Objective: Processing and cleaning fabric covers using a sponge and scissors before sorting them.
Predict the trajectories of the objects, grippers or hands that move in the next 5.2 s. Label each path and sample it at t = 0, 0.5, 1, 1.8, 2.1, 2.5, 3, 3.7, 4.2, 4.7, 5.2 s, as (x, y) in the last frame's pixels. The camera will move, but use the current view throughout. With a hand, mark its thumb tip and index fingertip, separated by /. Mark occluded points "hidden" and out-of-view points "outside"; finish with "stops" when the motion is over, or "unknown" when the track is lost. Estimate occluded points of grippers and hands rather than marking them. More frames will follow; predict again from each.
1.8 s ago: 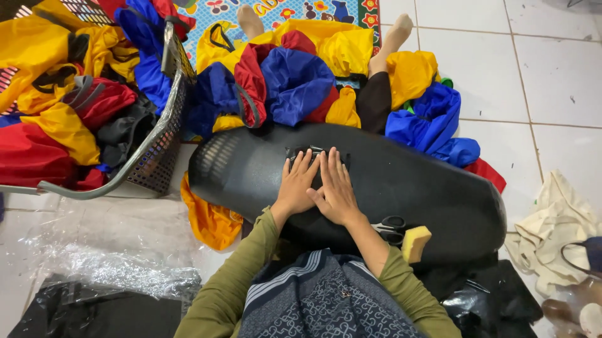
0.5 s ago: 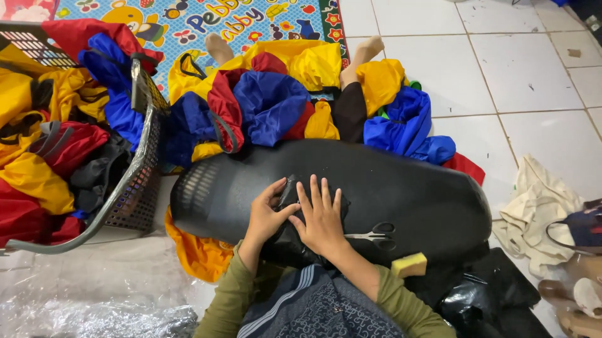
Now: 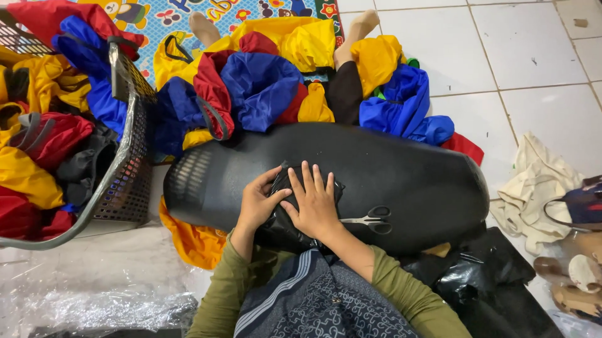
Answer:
black plastic package: (301, 208) (302, 207) (317, 223) (460, 278) hidden hidden hidden hidden hidden hidden hidden
yellow sponge: (437, 250) hidden hidden hidden hidden (489, 254) (331, 241) (336, 234) (341, 235) (332, 242) (194, 251)
orange fabric cover with white elastic trim: (193, 239) (193, 239) (193, 239) (193, 239) (193, 239) (193, 239) (193, 239) (173, 241) (199, 172) (265, 159) (258, 163)
left hand: (290, 193)/(279, 167) (290, 194)/(281, 172) (247, 184)/(239, 163) (305, 207)/(304, 188) (302, 206)/(300, 190) (279, 214)/(278, 198) (178, 128)/(160, 117) (123, 225)/(124, 232) (269, 200)/(266, 178) (297, 258)/(300, 217) (212, 257)/(208, 223)
right hand: (283, 203)/(290, 170) (287, 208)/(291, 171) (338, 232)/(333, 197) (475, 255)/(480, 252) (448, 250)/(453, 253) (520, 214)/(527, 204) (348, 233)/(344, 230) (355, 226)/(350, 226) (355, 226)/(354, 220) (343, 226)/(340, 224) (287, 188)/(290, 182)

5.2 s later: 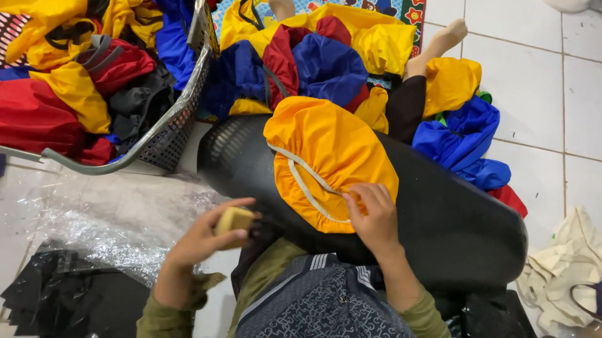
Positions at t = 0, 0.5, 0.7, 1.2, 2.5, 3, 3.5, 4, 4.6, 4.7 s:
yellow sponge: (234, 223) (208, 217) (223, 199) stops
orange fabric cover with white elastic trim: (329, 161) (327, 164) (339, 181) (393, 220) (371, 165) (379, 191) (380, 167) (361, 179) (365, 182) (364, 176)
left hand: (249, 234)/(253, 199) (214, 216)/(200, 212) (223, 191)/(205, 181) (301, 117)/(298, 124) (231, 157)/(240, 149) (210, 132)/(220, 121) (241, 181)/(243, 181) (318, 228)/(326, 212) (259, 222)/(247, 212) (226, 207)/(215, 196)
right hand: (345, 194)/(349, 190) (373, 190)/(383, 178) (394, 187)/(399, 182) (478, 234)/(460, 210) (487, 223)/(479, 213) (550, 246)/(557, 215) (495, 250)/(494, 247) (464, 252)/(462, 237) (408, 227)/(420, 205) (406, 224)/(416, 204)

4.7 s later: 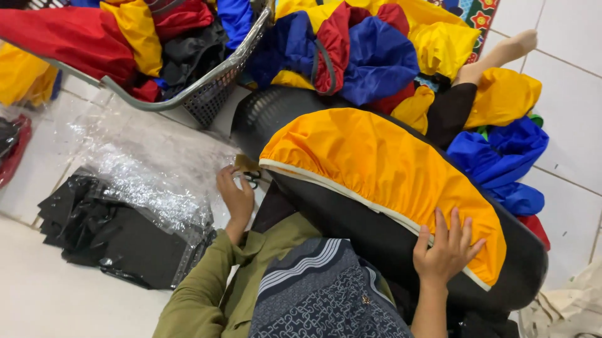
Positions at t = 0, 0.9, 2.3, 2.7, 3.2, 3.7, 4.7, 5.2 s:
yellow sponge: (245, 164) (229, 164) (413, 201) (431, 223) (515, 268) (485, 216) (346, 150) (292, 174)
orange fabric cover with white elastic trim: (390, 174) (385, 174) (392, 181) (389, 184) (376, 186) (372, 198) (332, 176) (337, 170)
left hand: (247, 181)/(239, 169) (234, 180)/(229, 176) (396, 249)/(409, 223) (407, 240)/(411, 229) (404, 256)/(420, 242) (408, 268)/(421, 259) (327, 233)/(328, 205) (309, 224)/(316, 196)
right hand: (425, 229)/(438, 212) (400, 238)/(408, 225) (420, 212)/(426, 206) (440, 233)/(448, 227) (516, 281)/(529, 283) (485, 228)/(494, 221) (358, 160)/(361, 156) (308, 169)/(310, 161)

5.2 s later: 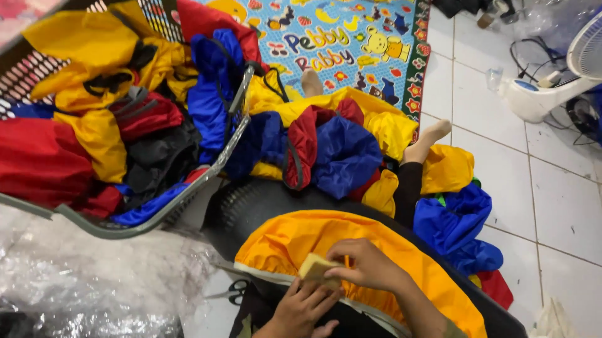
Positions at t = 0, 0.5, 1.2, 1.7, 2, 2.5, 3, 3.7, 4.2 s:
yellow sponge: (319, 270) (294, 246) (267, 271) outside outside (473, 326) (413, 310) (416, 205) (415, 195)
orange fabric cover with white elastic trim: (357, 258) (391, 269) (408, 288) (477, 271) (395, 262) (417, 270) (403, 271) (379, 265) (369, 258)
left hand: (337, 321)/(342, 290) (353, 322)/(359, 289) (394, 327)/(395, 305) (307, 277)/(341, 235) (311, 265)/(315, 257) (404, 323)/(418, 299) (407, 333)/(409, 308) (395, 333)/(406, 311) (389, 333)/(402, 305)
right hand: (334, 263)/(334, 254) (313, 247)/(315, 239) (294, 279)/(296, 274) outside outside outside/(497, 337) (429, 314)/(439, 311) (460, 208)/(460, 204) (422, 202)/(422, 191)

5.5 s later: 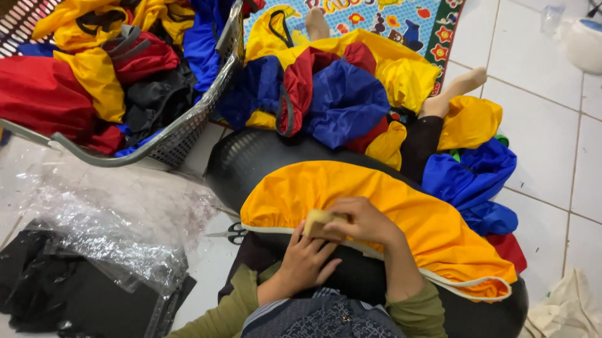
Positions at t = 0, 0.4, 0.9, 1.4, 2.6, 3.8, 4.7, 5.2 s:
yellow sponge: (323, 225) (318, 184) (273, 206) (415, 172) (484, 264) hidden hidden (436, 277)
orange fabric cover with white elastic trim: (376, 211) (382, 209) (387, 211) (373, 202) (379, 202) (500, 199) (343, 219) (347, 215)
left hand: (339, 262)/(343, 236) (336, 255)/(339, 227) (342, 255)/(340, 233) (339, 253)/(345, 225) (339, 247)/(346, 221) outside/(598, 228) (244, 197)/(247, 196) (353, 254)/(363, 223)
right hand: (336, 213)/(333, 204) (332, 192)/(332, 182) (284, 203)/(286, 193) (402, 191)/(409, 191) (479, 263)/(491, 274) (373, 267)/(375, 241) (444, 303)/(449, 276) (431, 278)/(440, 279)

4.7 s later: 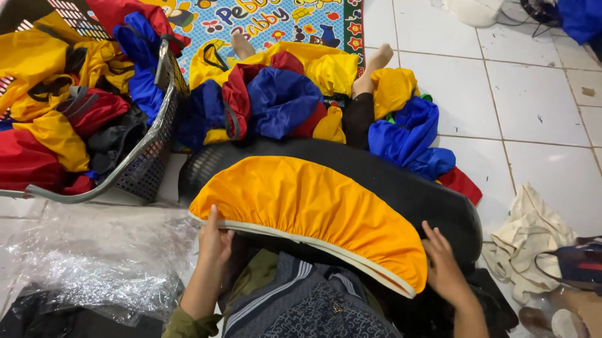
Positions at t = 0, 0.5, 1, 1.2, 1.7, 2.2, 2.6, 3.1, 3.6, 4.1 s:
yellow sponge: hidden (398, 232) (406, 196) (371, 226) (363, 216) (344, 204) (314, 139) (321, 126) (339, 177) (320, 155)
orange fabric cover with white elastic trim: (310, 208) (305, 198) (308, 186) (313, 185) (311, 187) (304, 193) (300, 193) (297, 191) stops
left hand: (214, 210)/(219, 211) (320, 231)/(319, 200) (342, 241)/(353, 219) (340, 241)/(349, 225) (322, 233)/(327, 222) (314, 240)/(321, 228) (312, 243)/(319, 229) (309, 248)/(315, 229) (306, 247)/(310, 229) (304, 245)/(312, 232)
right hand: (421, 259)/(419, 233) (396, 235)/(406, 234) (394, 201)/(408, 202) (373, 232)/(381, 228) (368, 225)/(378, 221) (353, 204)/(359, 202) (356, 160)/(359, 153) (313, 132)/(316, 125) (331, 194)/(328, 181) (324, 163)/(329, 149)

